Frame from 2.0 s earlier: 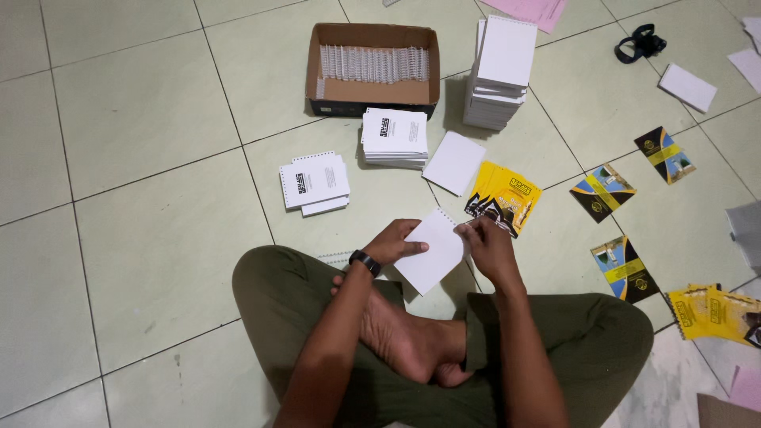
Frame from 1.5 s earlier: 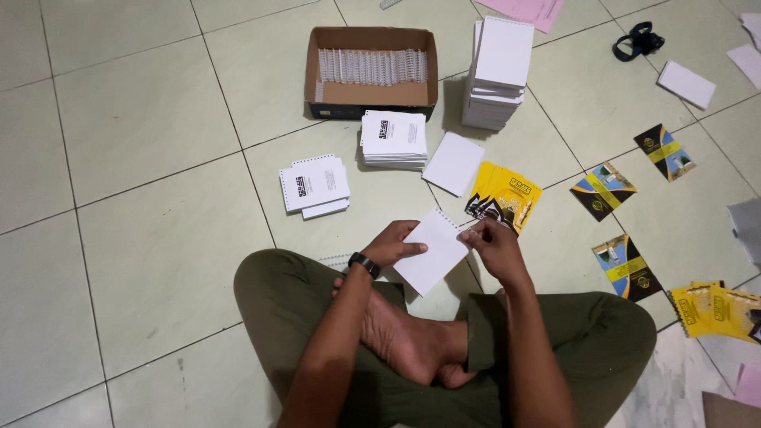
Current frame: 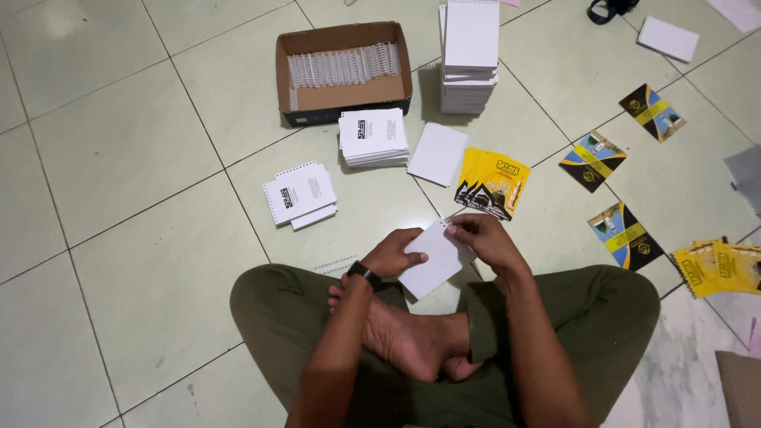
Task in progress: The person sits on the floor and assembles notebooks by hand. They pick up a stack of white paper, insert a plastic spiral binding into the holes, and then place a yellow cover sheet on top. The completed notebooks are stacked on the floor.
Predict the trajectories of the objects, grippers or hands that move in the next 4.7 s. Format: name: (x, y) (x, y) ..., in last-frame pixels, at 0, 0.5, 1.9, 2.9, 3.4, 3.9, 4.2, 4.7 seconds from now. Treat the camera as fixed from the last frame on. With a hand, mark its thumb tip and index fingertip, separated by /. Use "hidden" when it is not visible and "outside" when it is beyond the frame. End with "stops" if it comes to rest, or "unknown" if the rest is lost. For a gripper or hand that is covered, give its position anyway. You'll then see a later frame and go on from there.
white notebook: (435, 259) (436, 258) (433, 257) (432, 215) (403, 194) (469, 71) (473, 22) (475, 22)
white spiral binding: (454, 227) (455, 221) (453, 223) (443, 190) (403, 183) (473, 26) hidden hidden
left hand: (429, 256)/(433, 244) (432, 256)/(434, 244) (431, 255)/(434, 242) (423, 220)/(419, 207) (393, 203)/(388, 191) (394, 191)/(399, 188) (414, 191)/(406, 196) (406, 209)/(402, 203)
right hand: (443, 235)/(445, 224) (446, 231)/(450, 222) (442, 227)/(449, 223) (443, 214)/(458, 183) (411, 204)/(414, 199) (478, 102)/(491, 82) (483, 49)/(502, 33) (321, 169)/(305, 157)

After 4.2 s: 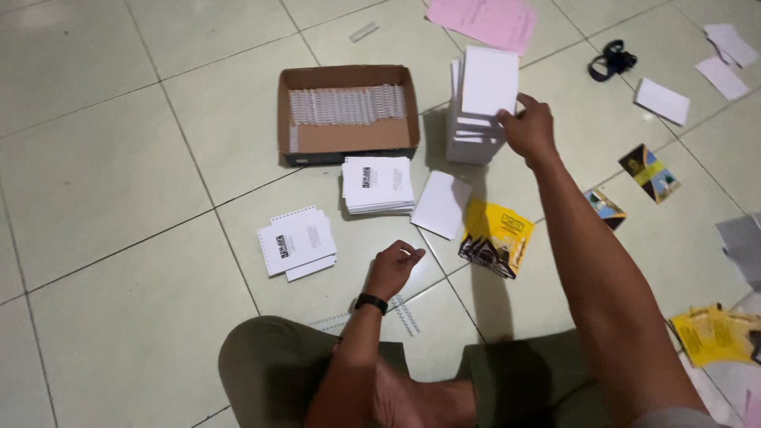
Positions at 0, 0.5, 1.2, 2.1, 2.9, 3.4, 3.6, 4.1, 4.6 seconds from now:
stack of printed white pages: (296, 241) (296, 241) (294, 245) (297, 236) (422, 253) (422, 262) (420, 259) (427, 258) (411, 261)
left hand: (423, 252)/(413, 255) (409, 263)/(406, 256) (426, 252)/(417, 252) (410, 252)/(406, 245) (413, 263)/(393, 240) (414, 262)/(390, 241) (414, 264)/(397, 241) (418, 270)/(405, 247) (405, 264)/(397, 247)
right hand: (500, 109)/(518, 95) (325, 222)/(308, 208) (310, 241)/(301, 225) (327, 245)/(323, 220) (438, 265)/(441, 250) (440, 270)/(438, 260) (438, 270)/(435, 261) (435, 272)/(437, 266) (494, 275)/(497, 242)

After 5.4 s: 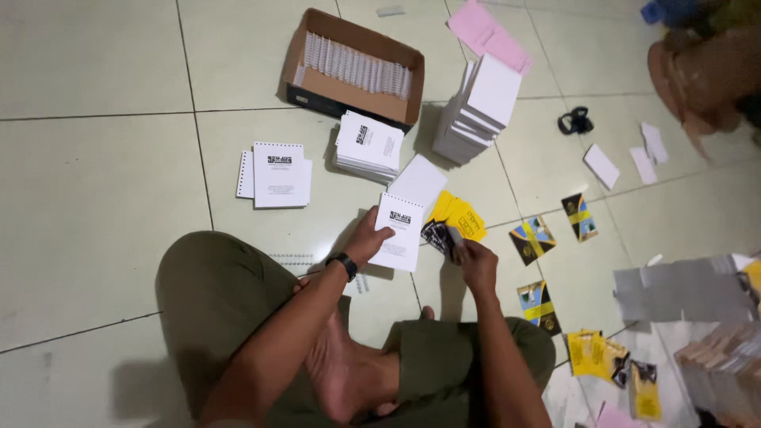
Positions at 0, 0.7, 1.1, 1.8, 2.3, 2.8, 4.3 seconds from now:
stack of printed white pages: (398, 232) (360, 178) (365, 181) (363, 212) (363, 199) stops
yellow cover sheet: (454, 238) (363, 218) (367, 220) hidden hidden hidden hidden
blank white cover sheet: (419, 181) (418, 184) (422, 183) (362, 215) hidden hidden hidden
left hand: (395, 235)/(393, 217) (358, 210)/(353, 190) (367, 211)/(361, 197) (365, 206)/(352, 184) (355, 207)/(346, 187) (355, 205)/(348, 184) (353, 200)/(345, 184)
right hand: (463, 244)/(460, 242) (407, 216)/(414, 188) (417, 208)/(413, 201) (381, 235)/(389, 212) (373, 214)/(377, 205) (370, 217)/(372, 213) (373, 212)/(373, 206)

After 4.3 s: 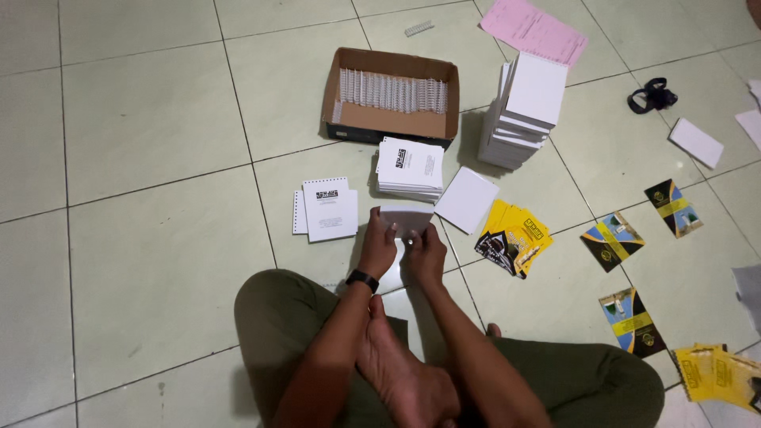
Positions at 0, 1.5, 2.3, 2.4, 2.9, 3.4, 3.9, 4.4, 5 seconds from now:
stack of printed white pages: (405, 221) (354, 202) (377, 215) (400, 234) (454, 293) (456, 302) (453, 301) (454, 304) (447, 306)
white spiral binding: hidden (448, 285) (424, 281) (467, 281) (485, 276) (476, 276) (518, 287) (527, 279) (471, 275)
left hand: (393, 224)/(385, 209) (351, 210)/(331, 194) (374, 218)/(359, 199) (398, 232)/(385, 210) (449, 288)/(448, 272) (456, 294)/(456, 282) (448, 293)/(447, 281) (451, 297)/(449, 285) (450, 300)/(453, 287)
right hand: (416, 232)/(416, 226) (427, 290)/(446, 277) (432, 280)/(431, 260) (468, 285)/(461, 268) (499, 274)/(493, 264) (484, 279)/(480, 267) (496, 284)/(507, 269) (519, 283)/(534, 253) (468, 277)/(468, 262)

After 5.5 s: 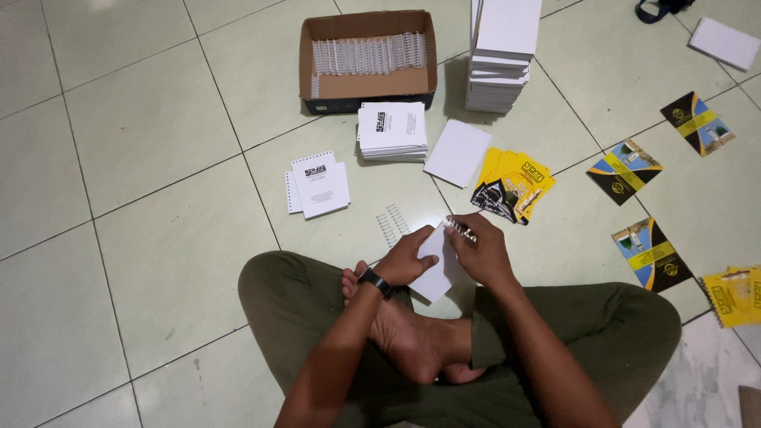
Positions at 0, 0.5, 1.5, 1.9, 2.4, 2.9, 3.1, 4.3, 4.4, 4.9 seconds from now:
stack of printed white pages: (435, 264) (443, 266) (445, 275) (445, 276) (442, 274) stops
right hand: (447, 229)/(449, 219) (450, 239)/(454, 225) (456, 238)/(455, 238) (456, 239)/(460, 238) (459, 238)/(462, 242) (464, 240)/(465, 240) (470, 238)/(468, 242) (474, 241)/(477, 244) (473, 243)/(479, 244) (462, 243)/(466, 239)

